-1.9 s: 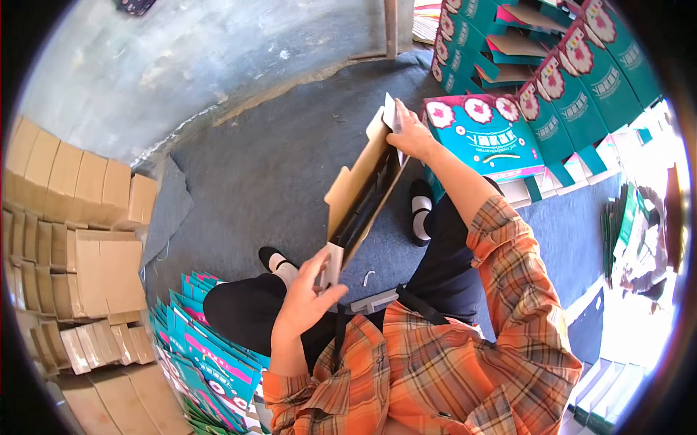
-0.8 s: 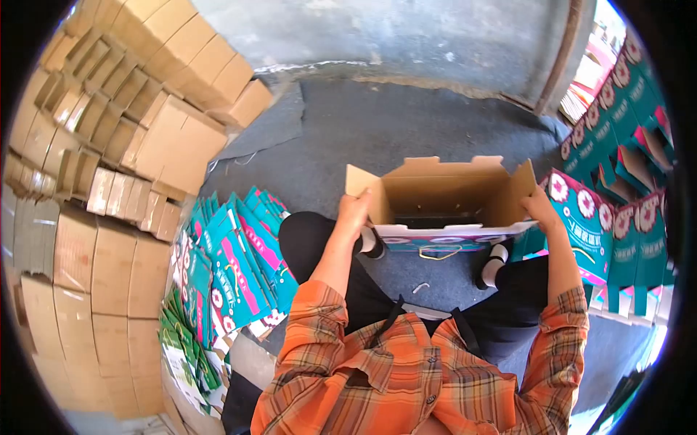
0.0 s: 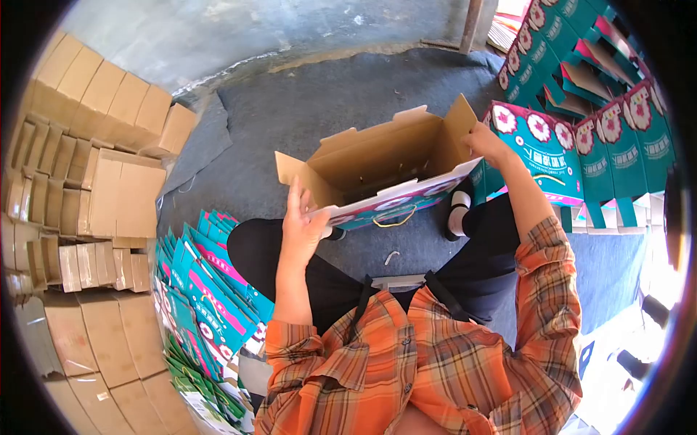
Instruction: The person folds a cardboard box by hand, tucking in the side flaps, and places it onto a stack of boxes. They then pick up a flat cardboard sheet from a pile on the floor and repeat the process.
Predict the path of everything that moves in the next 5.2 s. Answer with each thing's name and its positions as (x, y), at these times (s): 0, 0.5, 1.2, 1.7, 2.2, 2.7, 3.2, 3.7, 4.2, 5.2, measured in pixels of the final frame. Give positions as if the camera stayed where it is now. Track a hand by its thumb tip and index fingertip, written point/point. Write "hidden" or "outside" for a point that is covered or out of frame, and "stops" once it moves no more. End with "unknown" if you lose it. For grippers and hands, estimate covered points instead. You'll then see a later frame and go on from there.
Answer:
teal and pink cardboard gift box: (383, 174) (388, 165) (382, 162) (388, 173) (394, 175) (395, 187) (395, 188) (377, 157) (385, 174) (383, 174)
left hand: (320, 201)/(296, 176) (336, 175)/(336, 147) (338, 179)/(323, 151) (325, 176)/(319, 167) (354, 180)/(335, 146) (326, 160)/(319, 157) (326, 190)/(317, 183) (306, 185)/(313, 187) (312, 172)/(310, 167) (346, 181)/(335, 170)
right hand: (461, 138)/(452, 132) (461, 140)/(451, 126) (443, 142)/(428, 117) (445, 143)/(426, 117) (430, 154)/(426, 123) (436, 128)/(441, 127) (450, 136)/(450, 143) (451, 164)/(447, 160) (453, 147)/(450, 139) (431, 161)/(426, 122)

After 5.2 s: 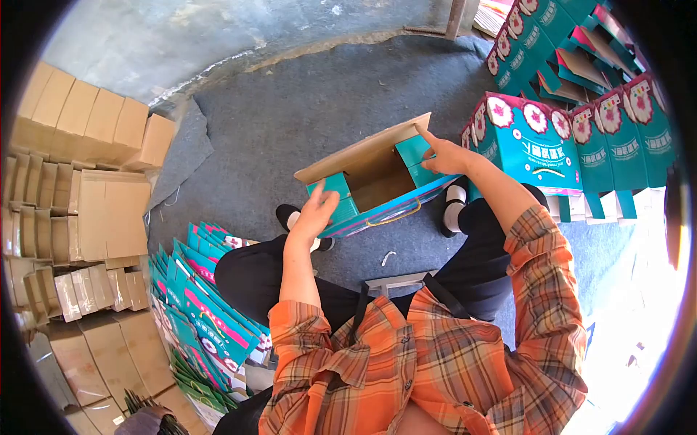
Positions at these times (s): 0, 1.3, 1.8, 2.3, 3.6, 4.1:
teal and pink cardboard gift box: (376, 181) (376, 180) (377, 179) (374, 180) (536, 88) (556, 129)
left hand: (337, 192)/(323, 178) (367, 222)/(360, 183) (377, 223)/(364, 181) (372, 222)/(360, 185) (373, 226)/(373, 204) (369, 228)/(367, 206)
right hand: (426, 163)/(419, 120) (424, 196)/(404, 164) (413, 206)/(391, 166) (400, 197)/(379, 175) (574, 126)/(560, 126) (577, 158)/(567, 161)

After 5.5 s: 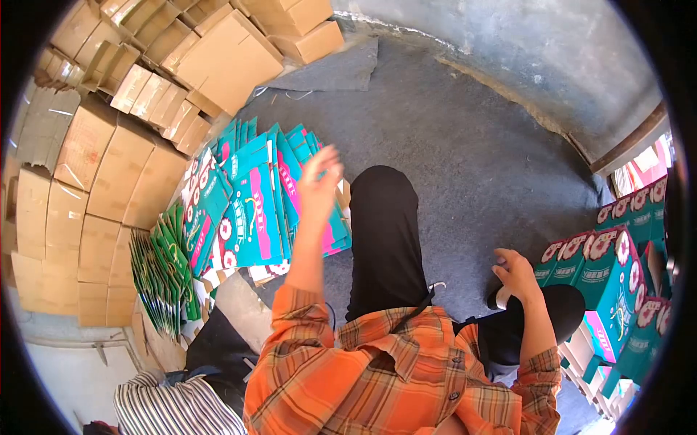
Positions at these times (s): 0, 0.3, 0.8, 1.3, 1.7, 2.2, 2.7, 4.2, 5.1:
teal and pink cardboard gift box: (248, 207) (252, 202) (252, 202) (239, 202) (288, 223) (286, 219) (273, 196) (549, 229) (537, 234)
left hand: (338, 169)/(329, 152) (272, 245)/(270, 247) (272, 241)/(273, 244) (242, 237)/(249, 240) (335, 253)/(339, 250) (278, 268)/(284, 262) (263, 232)/(266, 225) (481, 239)/(490, 216) (468, 243)/(476, 222)
right hand: (499, 267)/(499, 249) (506, 272)/(509, 255) (504, 275)/(508, 260) (502, 278)/(506, 264) (502, 276)/(505, 261) (501, 276)/(504, 260) (501, 275)/(505, 258) (616, 221)/(629, 221) (614, 228)/(620, 227)

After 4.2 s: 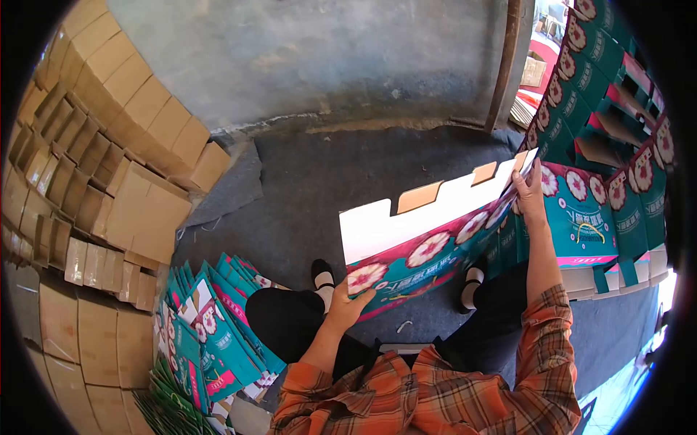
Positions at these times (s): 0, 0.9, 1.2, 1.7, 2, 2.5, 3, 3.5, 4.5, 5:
teal and pink cardboard gift box: (436, 239) (433, 247) (439, 244) (418, 245) (422, 242) (425, 243) (418, 243) (414, 246) (412, 244) (409, 242)
left hand: (375, 289)/(373, 266) (372, 295)/(369, 275) (373, 293)/(370, 272) (340, 267)/(340, 252) (335, 252)/(337, 241) (364, 262)/(345, 228) (342, 245)/(335, 218) (330, 244)/(314, 228) (364, 247)/(362, 227) unknown
right hand: (513, 170)/(531, 153) (520, 174)/(527, 165) (522, 179)/(535, 163) (494, 205)/(502, 166) (491, 210)/(496, 169) (488, 216)/(484, 177) (491, 221)/(484, 184) (483, 221)/(471, 187) (477, 218)/(472, 184) (468, 224)/(460, 195)

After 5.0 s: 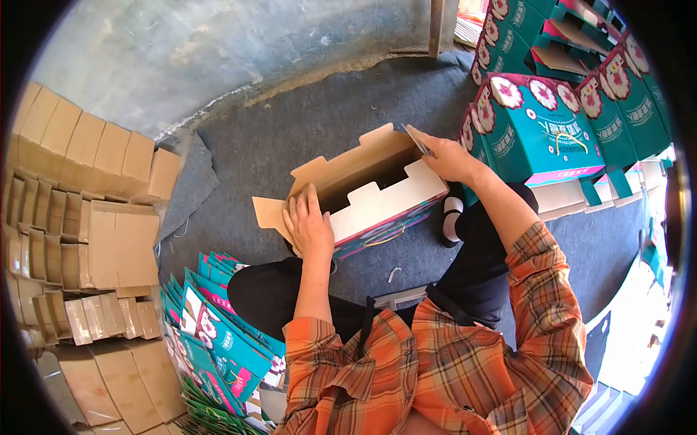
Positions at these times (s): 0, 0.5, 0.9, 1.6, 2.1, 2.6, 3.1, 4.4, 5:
teal and pink cardboard gift box: (365, 190) (362, 190) (364, 196) (366, 202) (381, 216) (381, 217) (360, 195) (360, 200) (360, 204)
right hand: (426, 155)/(409, 125) (421, 157)/(396, 141) (421, 160)/(400, 126) (407, 180)/(397, 144) (409, 153)/(415, 148) (423, 160)/(427, 164) (443, 190)/(436, 188) (406, 180)/(406, 172) (412, 200)/(397, 174)

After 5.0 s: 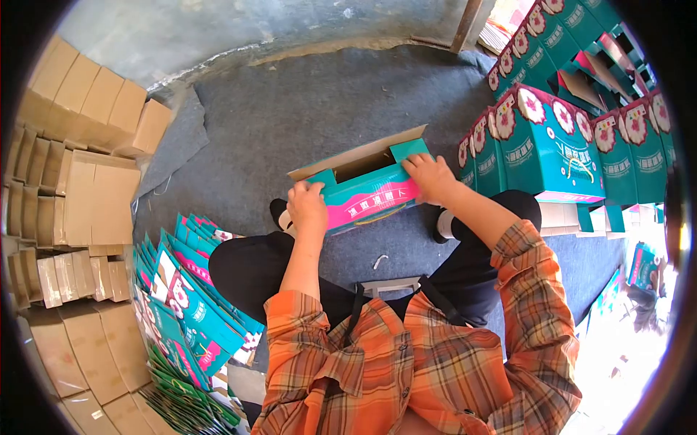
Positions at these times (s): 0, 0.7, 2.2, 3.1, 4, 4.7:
teal and pink cardboard gift box: (365, 185) (364, 181) (384, 86) (579, 138) (567, 136) (567, 136)
left hand: (331, 196)/(322, 184) (349, 220)/(344, 182) (293, 178)/(273, 158) (331, 179)/(321, 157) (339, 189)/(341, 174) (231, 324)/(229, 324)
right hand: (419, 190)/(408, 160) (411, 191)/(398, 162) (405, 130)/(423, 107) (618, 161)/(602, 165) (474, 160)/(467, 143) (447, 179)/(439, 166)

